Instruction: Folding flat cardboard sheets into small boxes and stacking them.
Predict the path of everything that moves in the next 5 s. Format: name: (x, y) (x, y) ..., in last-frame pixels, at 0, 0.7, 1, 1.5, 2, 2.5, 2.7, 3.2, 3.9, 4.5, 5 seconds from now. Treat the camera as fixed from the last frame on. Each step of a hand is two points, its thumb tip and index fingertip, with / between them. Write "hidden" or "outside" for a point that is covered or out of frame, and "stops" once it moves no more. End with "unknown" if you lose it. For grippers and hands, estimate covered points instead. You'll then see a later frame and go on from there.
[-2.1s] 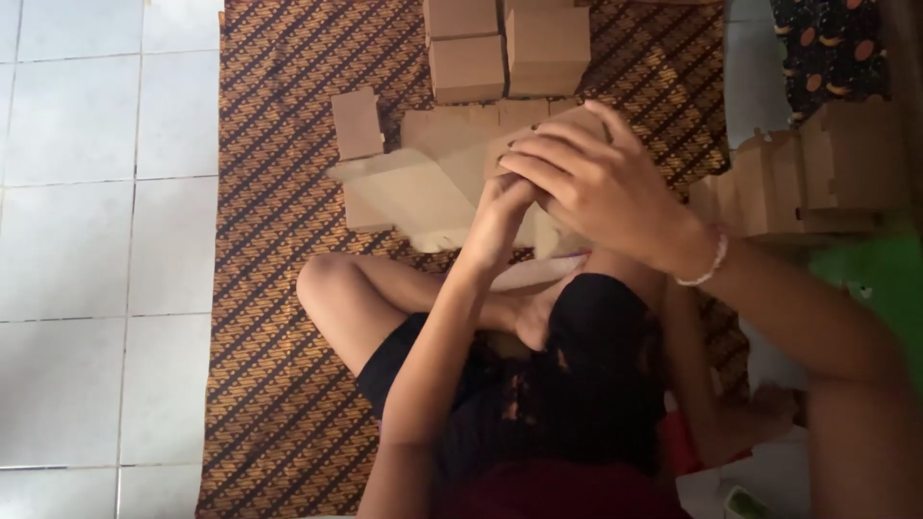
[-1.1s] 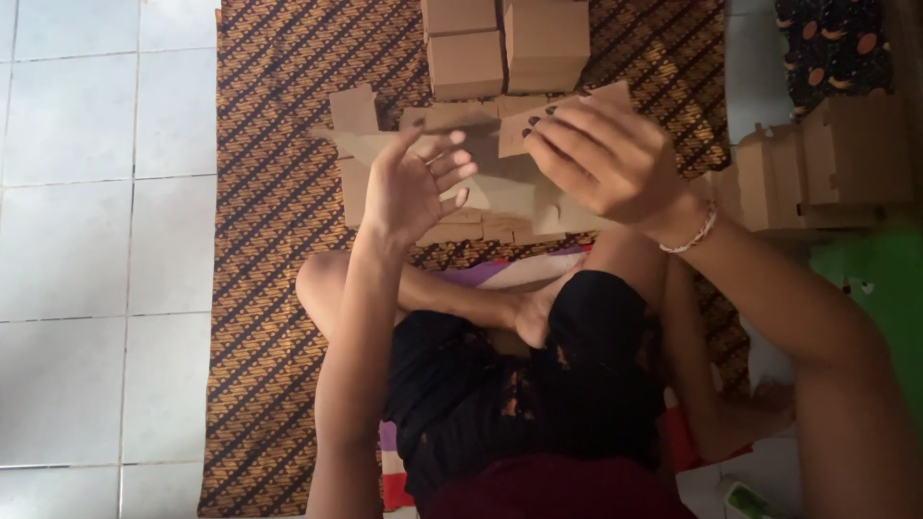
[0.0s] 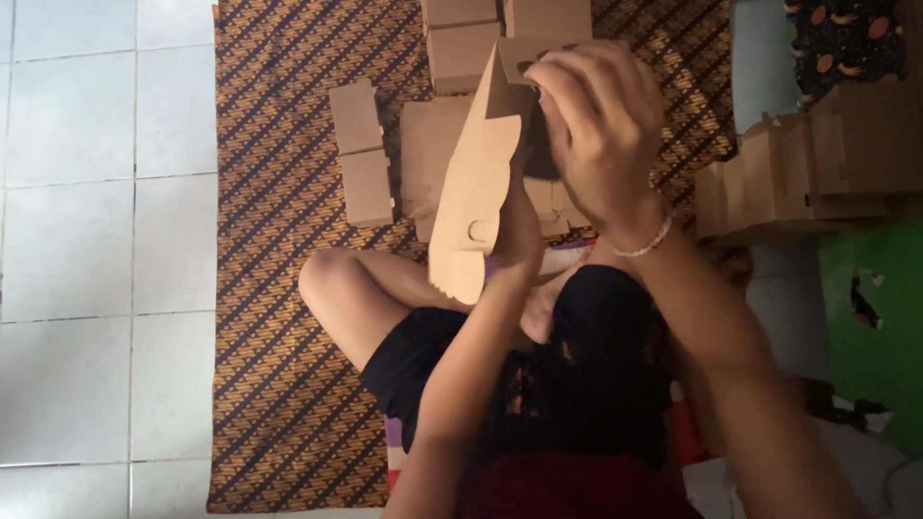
brown cardboard box with scalloped lid: (498, 151) (494, 162) (493, 161) (493, 161) (488, 157) (493, 157) (489, 156) (471, 140) (466, 122) (459, 142) (472, 138)
left hand: (516, 157)/(518, 135) (520, 182)/(514, 161) (524, 187)/(521, 167) (519, 182)/(515, 166) (510, 187)/(495, 166) (509, 172)/(492, 145) (509, 167)/(496, 144) (501, 158)/(502, 134) (438, 129)/(439, 112) (411, 159)/(430, 139) (512, 177)/(506, 173)
right hand: (530, 71)/(532, 66) (528, 107)/(526, 103) (523, 108)/(525, 104) (524, 107)/(529, 101) (519, 112)/(521, 109) (529, 108)/(533, 112) (529, 114)/(529, 111) (507, 130)/(501, 119) (580, 114)/(551, 83) (550, 126)/(557, 59) (553, 93)/(551, 73)

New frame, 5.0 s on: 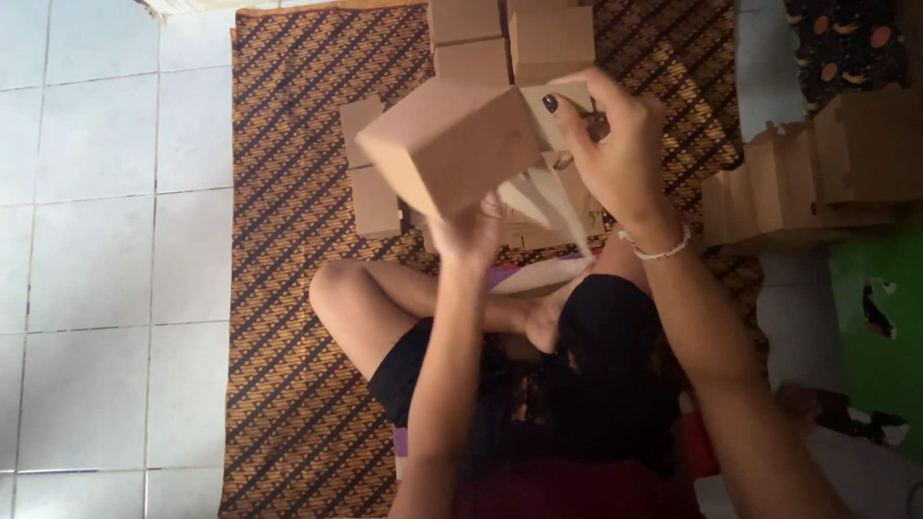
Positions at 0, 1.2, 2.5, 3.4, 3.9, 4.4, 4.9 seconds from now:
brown cardboard box with scalloped lid: (476, 147) (504, 151) (493, 150) (511, 138) (505, 121) stops
left hand: (516, 185)/(511, 181) (485, 139)/(496, 125) (536, 140)/(527, 159) (548, 153)/(534, 123) (517, 122)/(534, 118) stops
right hand: (555, 102)/(552, 83) (572, 118)/(562, 137) (544, 126)/(529, 115) (537, 98)/(534, 92) (539, 84)/(543, 85) (542, 85)/(545, 86) (541, 88)/(544, 94)

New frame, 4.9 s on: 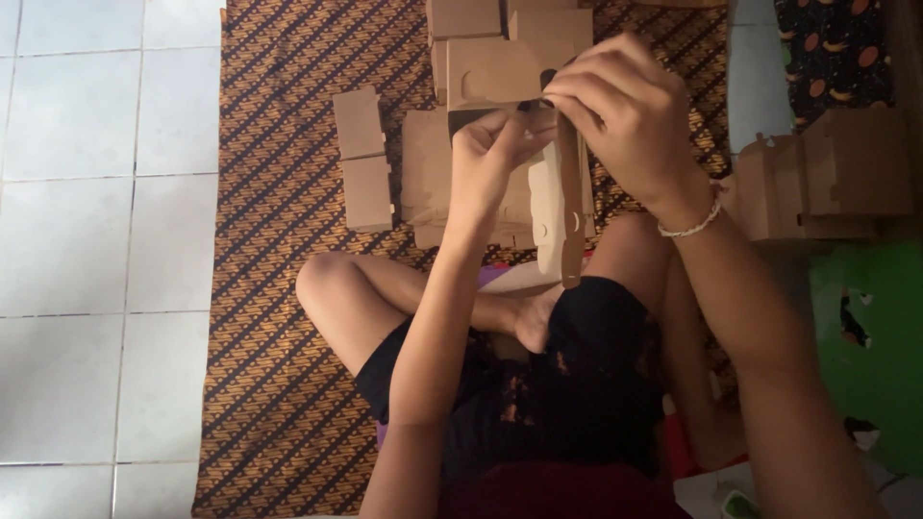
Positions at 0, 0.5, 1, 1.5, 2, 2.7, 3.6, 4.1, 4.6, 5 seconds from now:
brown cardboard box with scalloped lid: (516, 115) (519, 113) (525, 115) (525, 113) (513, 104) (480, 101) (515, 155) (528, 140) (531, 115) (509, 150)
left hand: (522, 122)/(544, 116) (524, 120)/(545, 119) (528, 123)/(545, 120) (490, 101)/(536, 111) (517, 91)/(528, 98) (486, 75)/(485, 73) (519, 113)/(516, 176) (556, 163)/(549, 177) (563, 160)/(567, 180) (578, 133)/(593, 150)
right hand: (551, 85)/(555, 91) (553, 93)/(554, 78) (555, 93)/(560, 92) (559, 117)/(554, 107) (568, 110)/(548, 100) (531, 186)/(564, 171) (572, 127)/(569, 140) (571, 121)/(582, 137) (599, 102)/(605, 109) (605, 100)/(618, 106)

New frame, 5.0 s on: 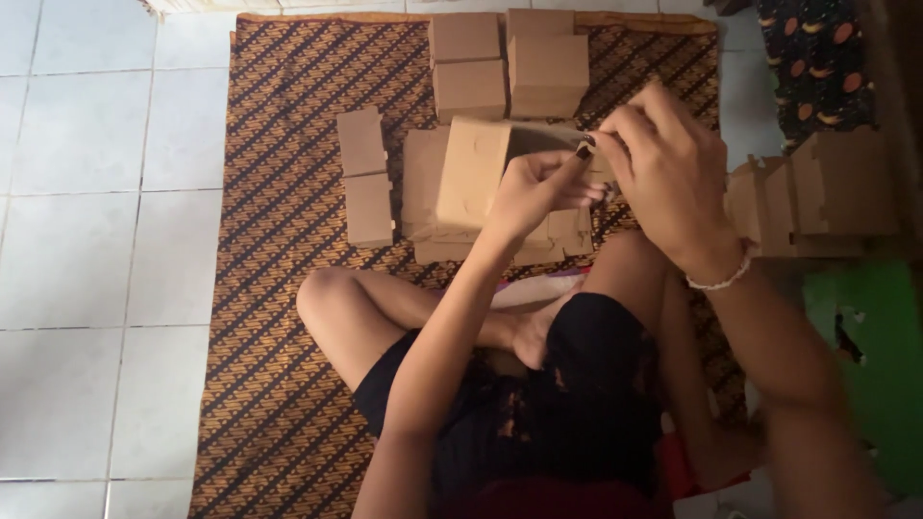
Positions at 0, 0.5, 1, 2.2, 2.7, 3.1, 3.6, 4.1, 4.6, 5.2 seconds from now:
brown cardboard box with scalloped lid: (512, 173) (510, 177) (511, 177) (505, 166) (489, 149) (521, 159) (534, 165) (553, 164) stops
left hand: (578, 159)/(592, 175) (576, 149)/(593, 164) (574, 151)/(595, 167) (571, 131)/(565, 141) (495, 140)/(502, 137) (456, 160)/(466, 152) (433, 156)/(447, 147) (533, 156)/(555, 144) (560, 145)/(570, 148) (558, 150)/(549, 134)
right hand: (603, 129)/(616, 134) (604, 135)/(613, 137) (598, 140)/(609, 140) (574, 167)/(575, 127) (672, 125)/(670, 81) (601, 153)/(618, 86) (640, 108)/(654, 89) (623, 111)/(612, 101) (608, 116)/(607, 105) (617, 104)/(622, 92)

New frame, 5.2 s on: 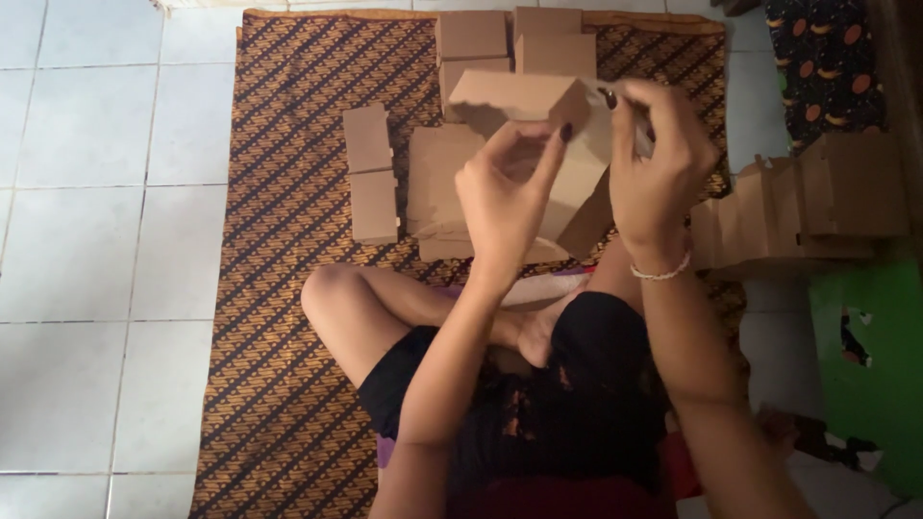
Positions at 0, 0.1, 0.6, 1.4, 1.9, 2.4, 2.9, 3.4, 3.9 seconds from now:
brown cardboard box with scalloped lid: (555, 159) (555, 152) (555, 139) (551, 147) (542, 146) (535, 132) (541, 133) (541, 118) (529, 136)
left hand: (560, 145)/(550, 129) (554, 131)/(545, 123) (555, 130)/(550, 121) (569, 142)/(567, 111) (569, 141)/(562, 116) (566, 131)/(554, 95) (568, 135)/(555, 94) (551, 123)/(538, 87) (551, 135)/(546, 98)
right hand: (619, 98)/(625, 86) (621, 90)/(634, 82) (616, 94)/(632, 92) (600, 102)/(612, 105) (591, 107)/(603, 104) (594, 110)/(602, 101) (571, 101)/(580, 108) (555, 131)/(547, 118) (568, 112)/(625, 35)

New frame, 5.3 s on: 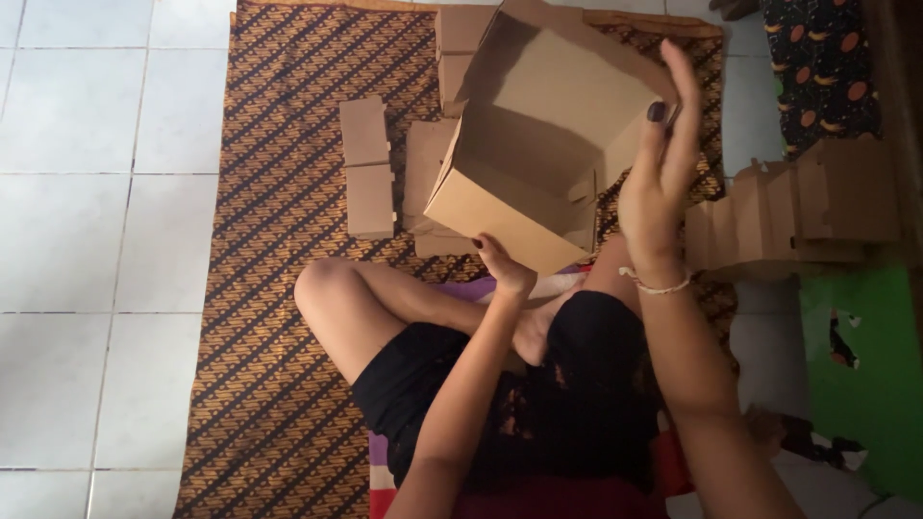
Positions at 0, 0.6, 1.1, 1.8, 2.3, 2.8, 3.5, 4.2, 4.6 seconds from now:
brown cardboard box with scalloped lid: (541, 144) (543, 140) (560, 126) (540, 174) (541, 156) (537, 158) (524, 169) (558, 182) (512, 202)
left hand: (480, 238)/(493, 216) (485, 234)/(503, 218) (463, 220)/(488, 193) (479, 201)/(512, 186) (483, 187)/(479, 162) (480, 177)/(478, 153) (477, 171)/(491, 154) (530, 235)/(552, 234) (465, 247)/(492, 228)
right hand: (654, 110)/(669, 52) (652, 140)/(655, 84) (714, 113)/(711, 54) (593, 223)/(615, 162) (608, 208)/(599, 154) (609, 205)/(594, 144) (562, 234)/(568, 159) (557, 218)/(546, 122) (546, 216)/(511, 158)

